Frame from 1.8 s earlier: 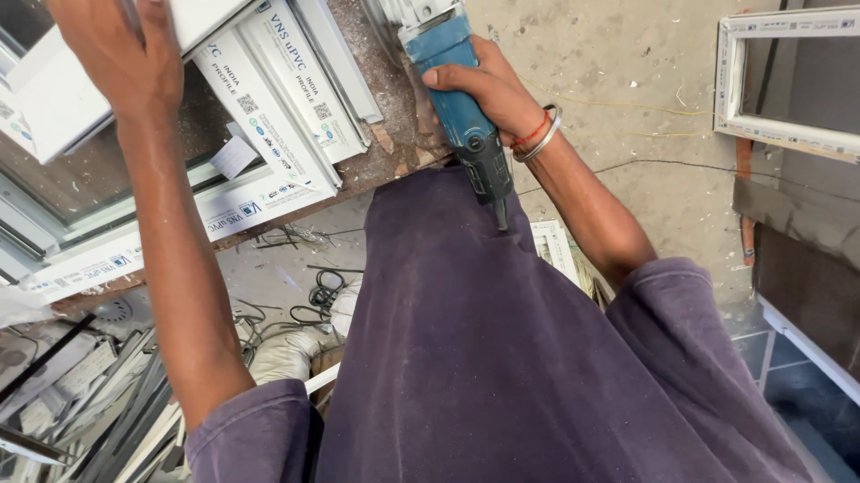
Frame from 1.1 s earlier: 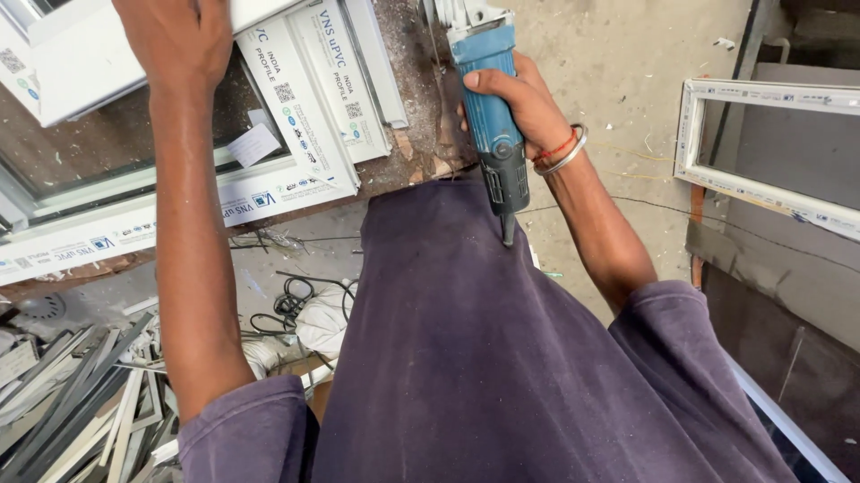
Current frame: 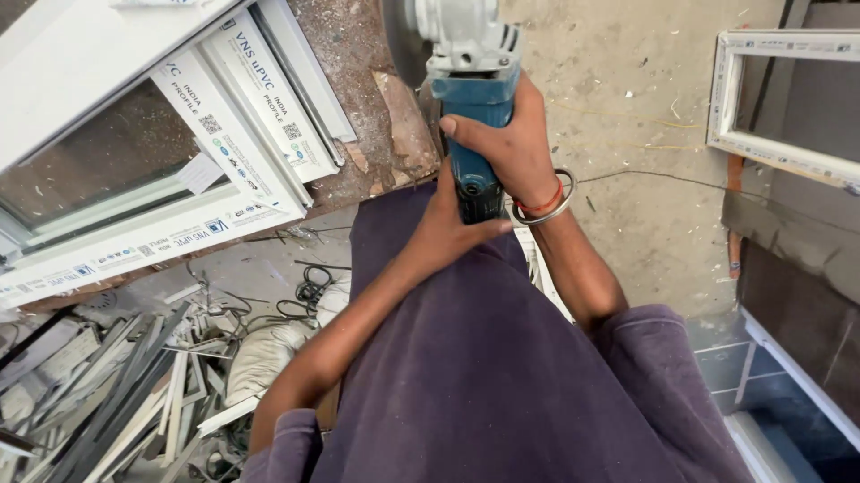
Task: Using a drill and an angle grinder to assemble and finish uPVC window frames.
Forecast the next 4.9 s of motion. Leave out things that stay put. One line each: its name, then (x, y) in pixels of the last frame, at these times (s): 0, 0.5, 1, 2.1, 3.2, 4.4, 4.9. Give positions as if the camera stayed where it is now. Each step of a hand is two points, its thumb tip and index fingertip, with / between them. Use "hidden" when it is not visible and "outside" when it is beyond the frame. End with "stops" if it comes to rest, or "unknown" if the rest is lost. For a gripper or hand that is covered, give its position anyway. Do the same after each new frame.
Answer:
blue corded angle grinder: (474, 101) (493, 130) (439, 25) outside outside outside outside
left hand: (497, 217)/(467, 149) (545, 219)/(541, 185) (447, 54)/(446, 28) (439, 34)/(449, 2) (444, 21)/outside (453, 8)/outside (459, 2)/outside
right hand: (444, 130)/(460, 81) (494, 177)/(482, 115) (477, 67)/outside (486, 22)/outside (488, 16)/outside (501, 17)/outside (500, 9)/outside

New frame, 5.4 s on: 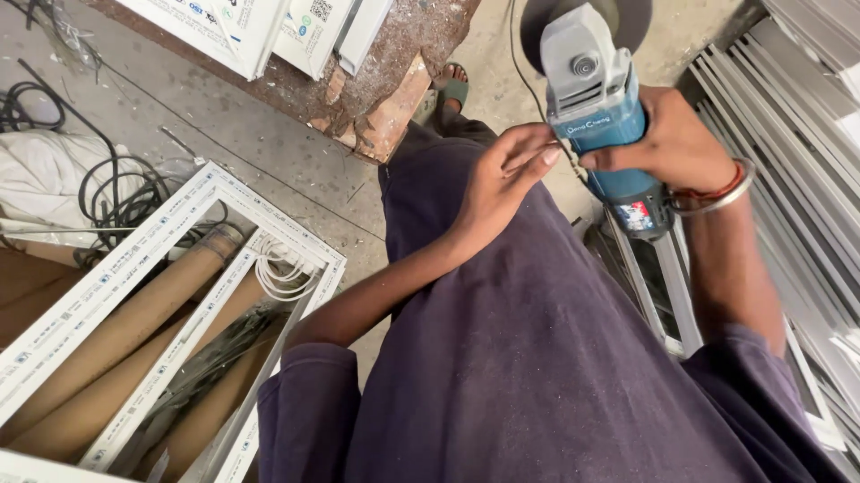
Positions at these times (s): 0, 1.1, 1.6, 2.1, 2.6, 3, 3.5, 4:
blue corded angle grinder: (605, 123) (541, 93) (544, 92) (551, 86) (554, 77) (557, 95) (556, 105) (475, 97)
left hand: (552, 153)/(551, 130) (525, 120)/(527, 105) (531, 118)/(533, 107) (537, 112)/(543, 107) (540, 110)/(548, 102) (547, 121)/(554, 112) (549, 135)/(553, 122) (461, 139)/(465, 104)
right hand: (589, 161)/(594, 118) (544, 122)/(520, 102) (549, 121)/(525, 99) (557, 112)/(528, 93) (560, 110)/(534, 92) (568, 124)/(540, 105) (567, 137)/(539, 112) (477, 146)/(448, 108)

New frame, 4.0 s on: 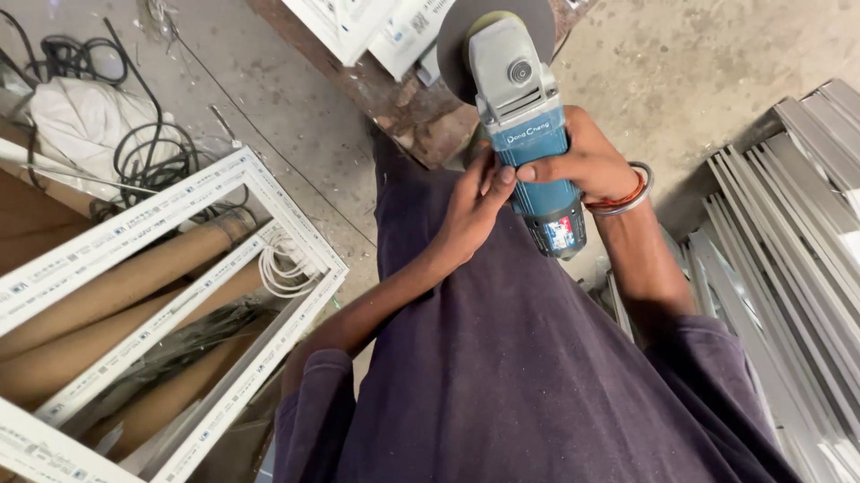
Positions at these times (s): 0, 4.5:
blue corded angle grinder: (528, 137) (238, 233)
right hand: (524, 176)/(503, 140) (206, 214)/(235, 214)

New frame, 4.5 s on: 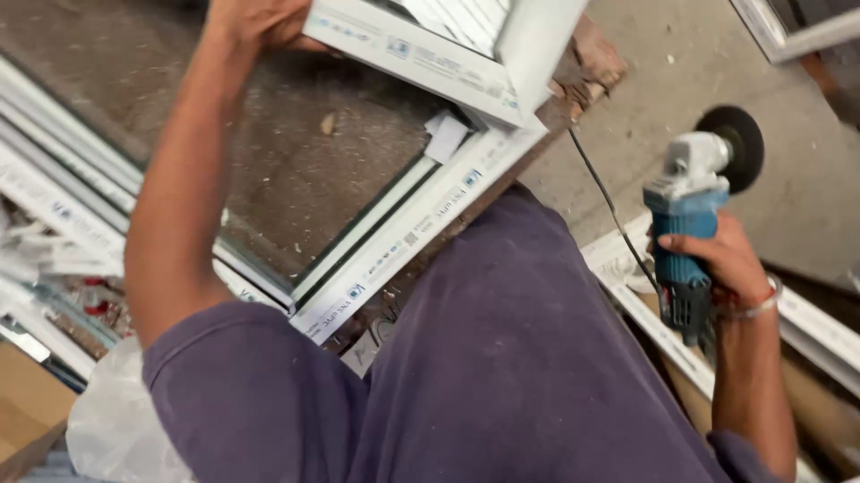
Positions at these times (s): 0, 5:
blue corded angle grinder: (688, 221) (684, 195)
right hand: (666, 243)/(661, 226) (690, 231)/(655, 184)

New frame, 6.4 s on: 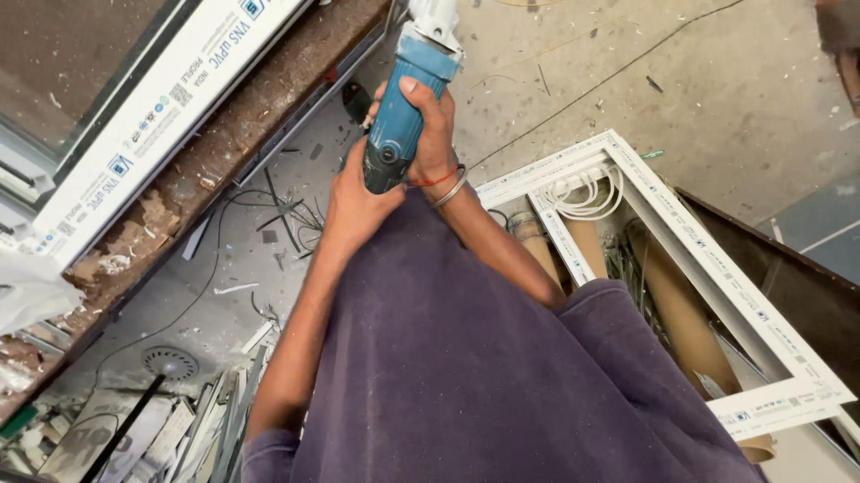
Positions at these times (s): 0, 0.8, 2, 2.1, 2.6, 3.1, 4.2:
blue corded angle grinder: (410, 94) (399, 88) (417, 98) (419, 96) (410, 95) (410, 97) (473, 110)
left hand: (401, 185)/(372, 133) (386, 182)/(362, 129) (410, 187)/(377, 140) (412, 189)/(372, 138) (407, 188)/(366, 140) (408, 191)/(369, 137) (484, 223)/(490, 189)
right hand: (412, 82)/(392, 83) (399, 78)/(380, 82) (421, 83)/(397, 86) (421, 81)/(393, 90) (413, 80)/(390, 85) (411, 79)/(394, 83) (431, 119)/(453, 94)

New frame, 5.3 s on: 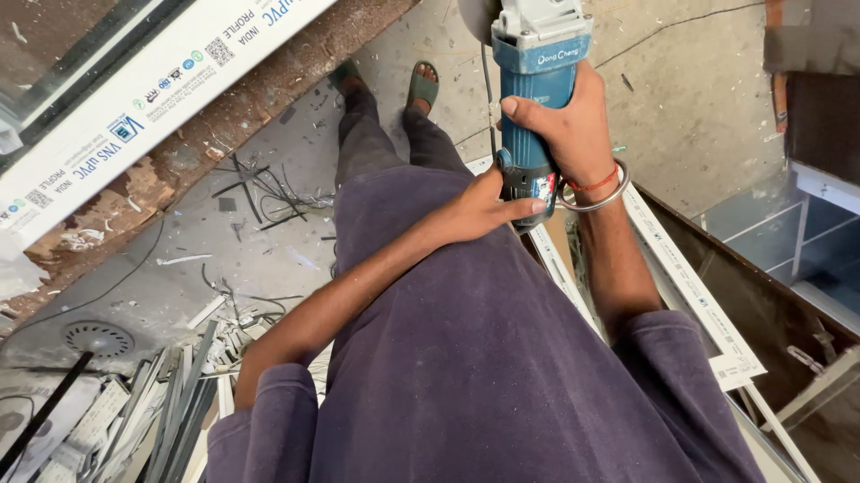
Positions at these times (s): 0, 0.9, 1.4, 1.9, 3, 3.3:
blue corded angle grinder: (537, 87) (554, 91) (640, 122) (816, 90) hidden hidden
left hand: (541, 206)/(537, 164) (563, 206)/(565, 167) (595, 262)/(591, 171) (647, 212)/(694, 138) outside unknown
right hand: (507, 102)/(526, 64) (521, 108)/(547, 64) (622, 142)/(626, 101) (847, 94)/(793, 65) unknown

